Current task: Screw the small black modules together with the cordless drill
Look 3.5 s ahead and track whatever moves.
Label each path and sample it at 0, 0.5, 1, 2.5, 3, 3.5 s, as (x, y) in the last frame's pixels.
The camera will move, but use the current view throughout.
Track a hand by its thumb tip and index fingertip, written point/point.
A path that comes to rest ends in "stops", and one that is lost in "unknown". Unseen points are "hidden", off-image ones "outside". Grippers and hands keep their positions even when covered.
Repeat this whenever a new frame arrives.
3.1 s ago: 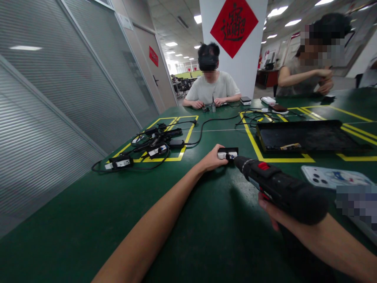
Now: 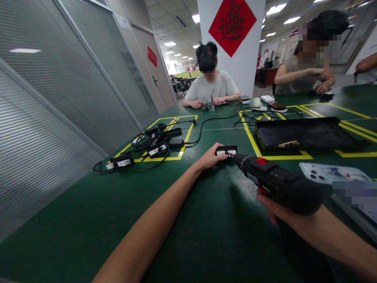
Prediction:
right hand: (260, 195)/(264, 200) (262, 195)/(266, 208) (263, 193)/(270, 212) (263, 194)/(264, 202) (263, 194)/(261, 198) (263, 194)/(271, 213)

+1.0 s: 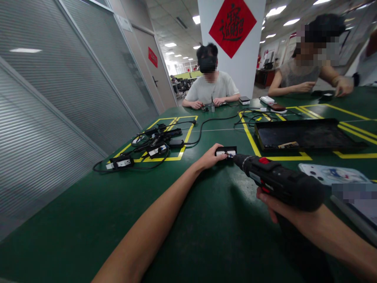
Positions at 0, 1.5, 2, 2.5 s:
right hand: (263, 193)/(270, 213) (262, 195)/(264, 202) (263, 195)/(261, 199) (262, 195)/(270, 213)

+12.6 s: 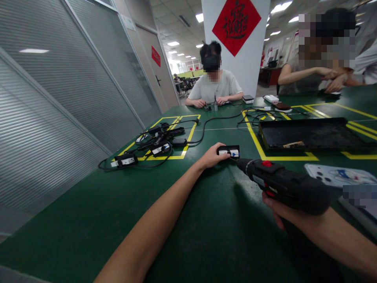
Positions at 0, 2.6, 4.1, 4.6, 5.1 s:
right hand: (267, 201)/(267, 207) (265, 198)/(260, 195) unknown

